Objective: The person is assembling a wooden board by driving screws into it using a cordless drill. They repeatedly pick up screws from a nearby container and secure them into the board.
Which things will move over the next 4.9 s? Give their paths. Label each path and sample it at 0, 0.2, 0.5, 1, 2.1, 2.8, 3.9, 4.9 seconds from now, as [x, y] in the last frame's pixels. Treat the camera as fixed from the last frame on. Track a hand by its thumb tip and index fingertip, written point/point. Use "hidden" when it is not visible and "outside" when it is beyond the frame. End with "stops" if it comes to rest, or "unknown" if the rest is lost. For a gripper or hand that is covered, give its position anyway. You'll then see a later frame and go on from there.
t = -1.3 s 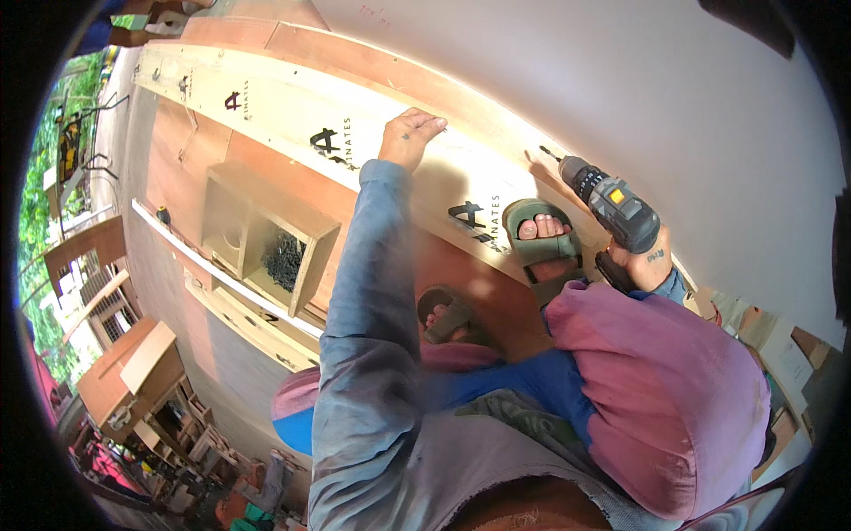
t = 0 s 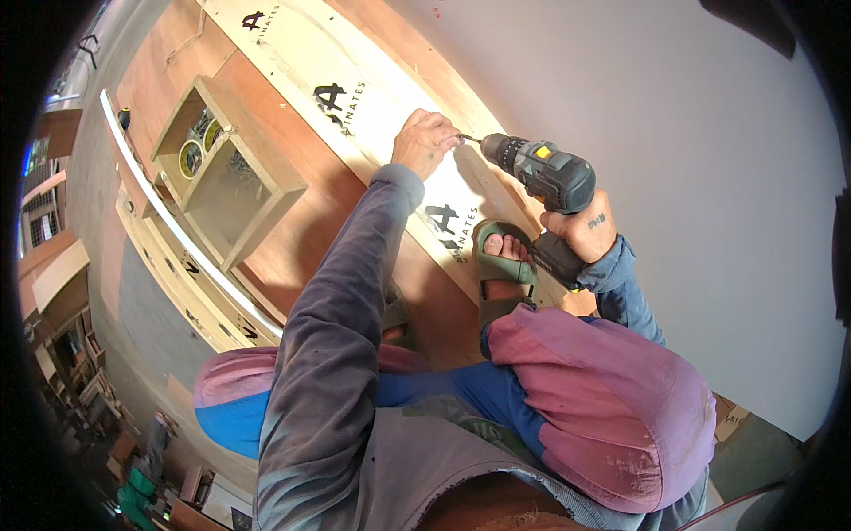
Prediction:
black and gray cordless drill: [548, 175] [548, 173] [549, 173] [544, 169] [478, 97] [484, 90] [472, 88] [473, 126]
left hand: [456, 143]/[456, 135] [459, 142]/[460, 135] [462, 142]/[462, 138] [453, 141]/[457, 137] [431, 121]/[438, 114] [439, 128]/[447, 118] outside [540, 89]/[524, 100]
right hand: [549, 217]/[547, 199] [550, 215]/[548, 197] [553, 215]/[552, 194] [550, 210]/[548, 195] [519, 129]/[524, 131] [533, 134]/[517, 118] [525, 138]/[505, 116] [518, 154]/[511, 136]

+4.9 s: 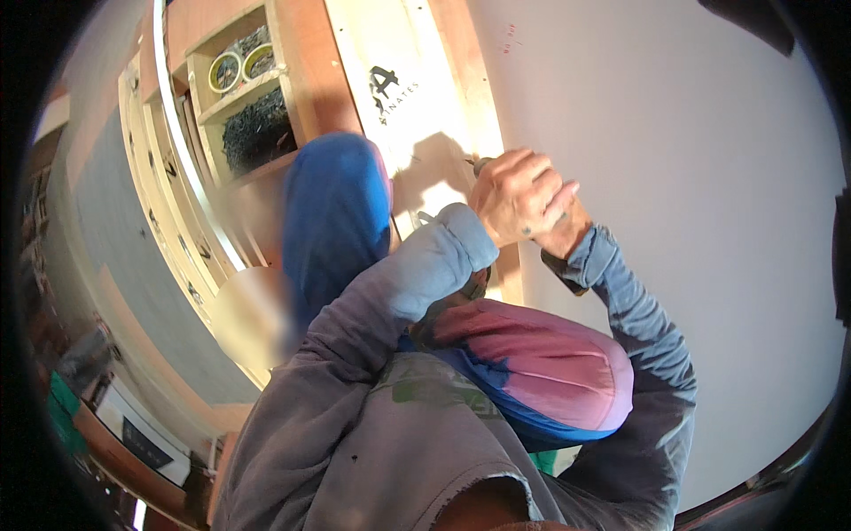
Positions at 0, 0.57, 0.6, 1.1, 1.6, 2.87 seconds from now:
black and gray cordless drill: [497, 179] [493, 168] [493, 168] [499, 176] [494, 176] [486, 153]
left hand: [562, 183]/[547, 185] [562, 184]/[546, 181] [564, 185]/[550, 181] [565, 196]/[555, 185] [559, 198]/[549, 183] [535, 179]/[533, 167]
right hand: [519, 212]/[519, 196] [515, 219]/[511, 210] [516, 219]/[513, 211] [516, 226]/[512, 227] [535, 210]/[538, 214] [503, 215]/[497, 189]

